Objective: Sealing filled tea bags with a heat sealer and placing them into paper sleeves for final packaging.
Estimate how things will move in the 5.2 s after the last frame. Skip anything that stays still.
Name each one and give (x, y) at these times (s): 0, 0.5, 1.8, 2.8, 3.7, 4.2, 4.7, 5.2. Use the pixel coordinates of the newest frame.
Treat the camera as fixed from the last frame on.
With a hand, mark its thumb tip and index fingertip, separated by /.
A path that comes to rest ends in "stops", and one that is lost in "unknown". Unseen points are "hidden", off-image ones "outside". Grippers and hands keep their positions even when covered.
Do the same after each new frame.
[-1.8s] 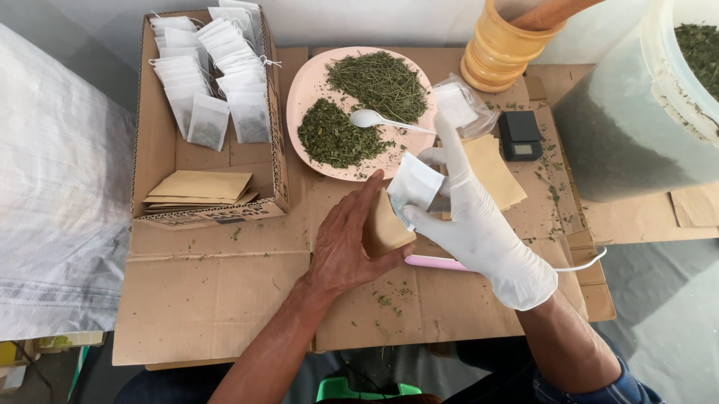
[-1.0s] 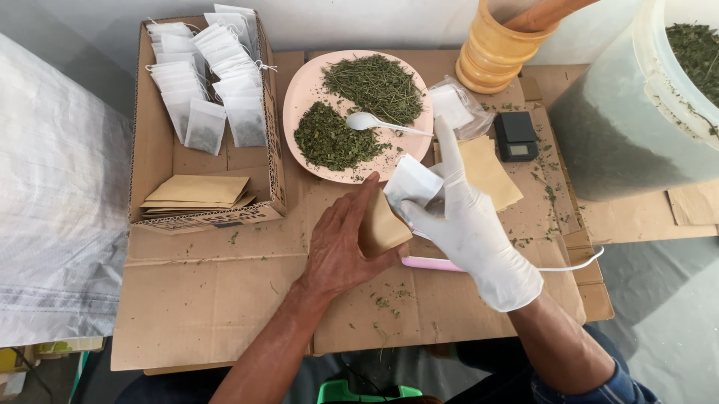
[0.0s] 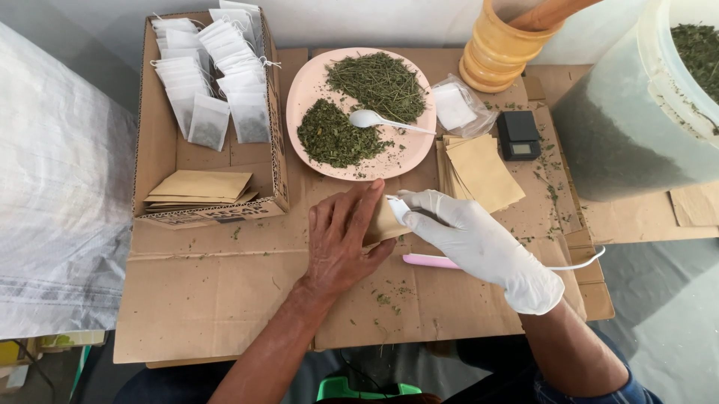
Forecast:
brown paper sleeve: (384, 220) (383, 221) (382, 236) (381, 236) (379, 224) (384, 234) stops
left hand: (393, 233)/(382, 185) (392, 232)/(378, 186) (373, 225)/(391, 207) (372, 229)/(386, 213) (386, 248)/(391, 229) (380, 247)/(375, 259) (379, 263)/(396, 201) (379, 249)/(396, 211)
right hand: (398, 221)/(385, 208) (375, 244)/(360, 221) (391, 252)/(367, 231) (382, 253)/(378, 240) (423, 237)/(411, 230) (398, 258)/(382, 232) (392, 271)/(367, 237) (396, 269)/(369, 230)

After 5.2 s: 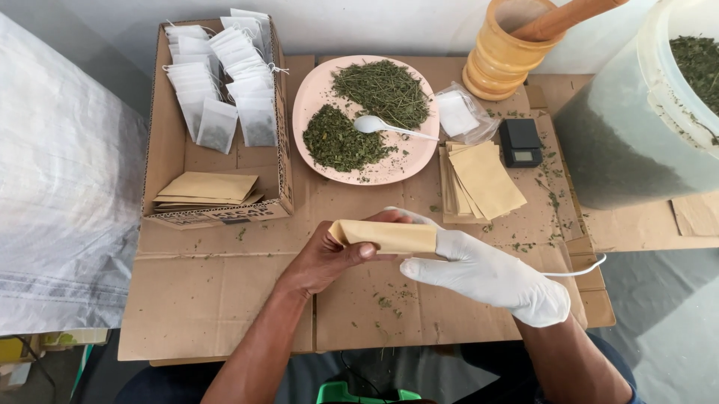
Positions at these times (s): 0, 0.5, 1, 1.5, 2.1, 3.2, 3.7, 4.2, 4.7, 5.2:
brown paper sleeve: (383, 237) (377, 230) (351, 217) (355, 223) (356, 211) (379, 252) (372, 249) (377, 254) (385, 246) (381, 209)
left hand: (380, 249)/(397, 212) (373, 236)/(391, 205) (336, 226)/(352, 207) (347, 231)/(357, 210) (344, 220)/(360, 209) (371, 214)/(376, 208) (369, 218)/(370, 209) (373, 217)/(380, 222) (368, 217)/(381, 219) (370, 220)/(374, 203)
right hand: (396, 268)/(370, 230) (394, 260)/(373, 227) (412, 254)/(405, 219) (400, 254)/(376, 226) (394, 229)/(394, 213) (396, 219)/(396, 219) (388, 235)/(387, 216) (394, 228)/(393, 225) (412, 215)/(408, 213) (446, 206)/(446, 182)

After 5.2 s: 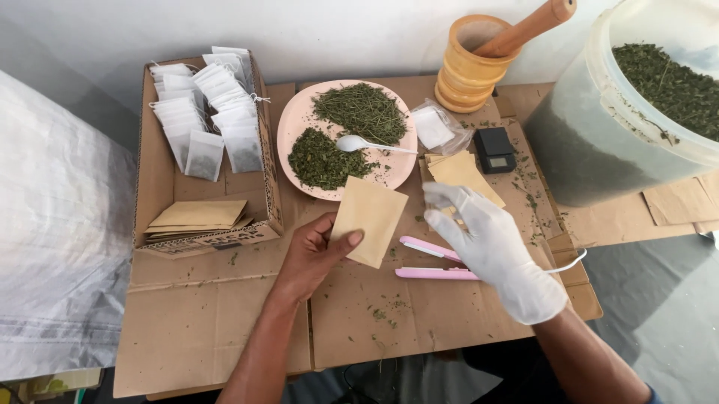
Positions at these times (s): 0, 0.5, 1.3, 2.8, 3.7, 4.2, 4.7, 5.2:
brown paper sleeve: (367, 221) (362, 223) (372, 236) (385, 242) (388, 237) stops
pink heat sealer: (446, 264) (446, 264) (450, 231) (419, 228) (420, 217) stops
left hand: (357, 232)/(361, 217) (353, 240)/(357, 219) (363, 252)/(370, 236) (377, 256)/(384, 245) (381, 254)/(383, 221) (358, 228)/(381, 217) (367, 234)/(383, 223) (365, 241)/(376, 231)
right hand: (427, 213)/(426, 191) (435, 301)/(449, 244) (451, 255)/(451, 214) (420, 238)/(420, 212) (417, 228)/(420, 202) stops

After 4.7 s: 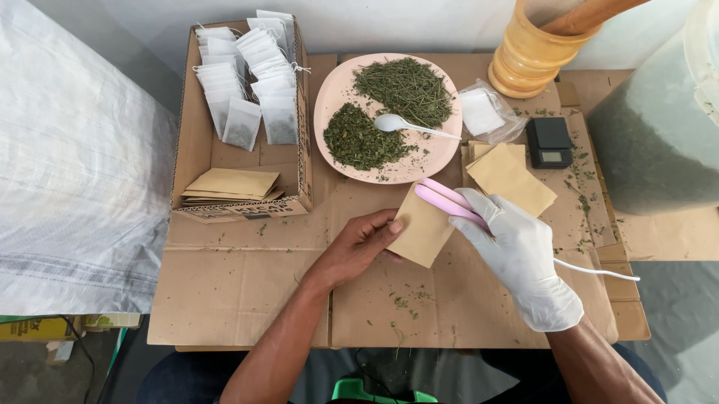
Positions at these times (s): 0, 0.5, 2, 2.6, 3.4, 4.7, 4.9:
pink heat sealer: (456, 204) (457, 206) (458, 208) (459, 207) (460, 206) (475, 242) (474, 243)
left hand: (401, 223)/(418, 213) (397, 230)/(409, 220) (397, 228)/(410, 220) (393, 216)/(415, 226) (376, 210)/(412, 216) (415, 246)/(422, 232) (415, 248)/(422, 235)
right hand: (457, 219)/(461, 195) (456, 219)/(460, 195) (456, 221)/(461, 196) (457, 219)/(462, 193) (457, 219)/(463, 193) (469, 235)/(444, 239) (472, 235)/(449, 246)

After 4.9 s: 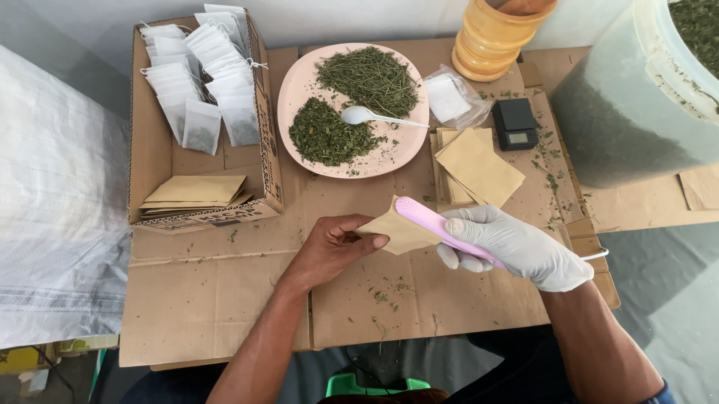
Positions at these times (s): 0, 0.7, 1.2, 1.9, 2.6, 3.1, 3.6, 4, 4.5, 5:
pink heat sealer: (444, 230) (445, 230) (436, 212) (435, 201) (436, 198) (435, 199) (434, 202) (432, 207) (429, 209) (425, 215)
left hand: (387, 240)/(393, 226) (388, 240)/(395, 226) (386, 235)/(392, 227) (383, 233)/(391, 221) (374, 224)/(387, 217) (373, 219)/(387, 213) (368, 214)/(385, 208) (365, 215)/(381, 205) (369, 222)/(382, 212) (369, 223)/(384, 217)
right hand: (441, 223)/(420, 235) (441, 225)/(419, 234) (436, 218)/(428, 198) (429, 211)/(434, 179) (432, 208)/(435, 177) (429, 210)/(436, 180) (436, 208)/(429, 193) (437, 210)/(426, 198) (432, 214)/(424, 202) (427, 218)/(421, 204)

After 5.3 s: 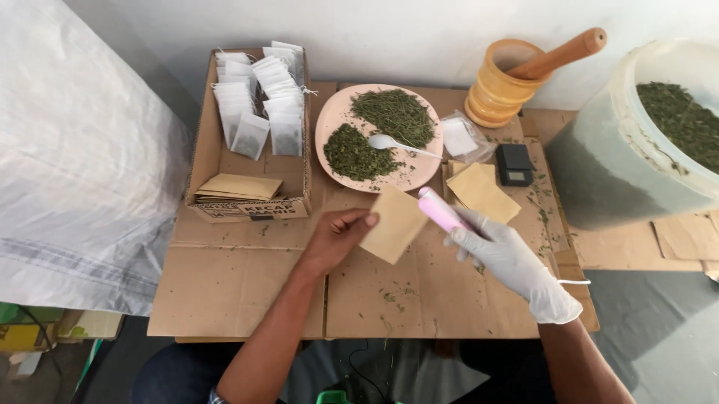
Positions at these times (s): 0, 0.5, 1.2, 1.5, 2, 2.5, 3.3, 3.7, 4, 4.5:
brown paper sleeve: (393, 224) (337, 199) (343, 206) (340, 201) (352, 215) (319, 208) (244, 178) (245, 186) stops
pink heat sealer: (452, 220) (428, 253) (419, 262) stops
left hand: (375, 217)/(386, 214) (310, 198)/(313, 186) (327, 214)/(328, 199) (328, 211)/(329, 195) (337, 204)/(341, 178) (323, 189)/(329, 186) (225, 161)/(235, 160) (229, 175)/(228, 182) (240, 148)/(213, 170) (283, 160)/(241, 197)
right hand: (446, 227)/(449, 211) (426, 268)/(432, 238) (387, 216)/(377, 195) (382, 207)/(379, 201) (382, 197)/(381, 202) (347, 183)/(358, 187) (469, 215)/(453, 212) (471, 229)/(455, 226) (464, 233)/(447, 230) (457, 238)/(441, 237)

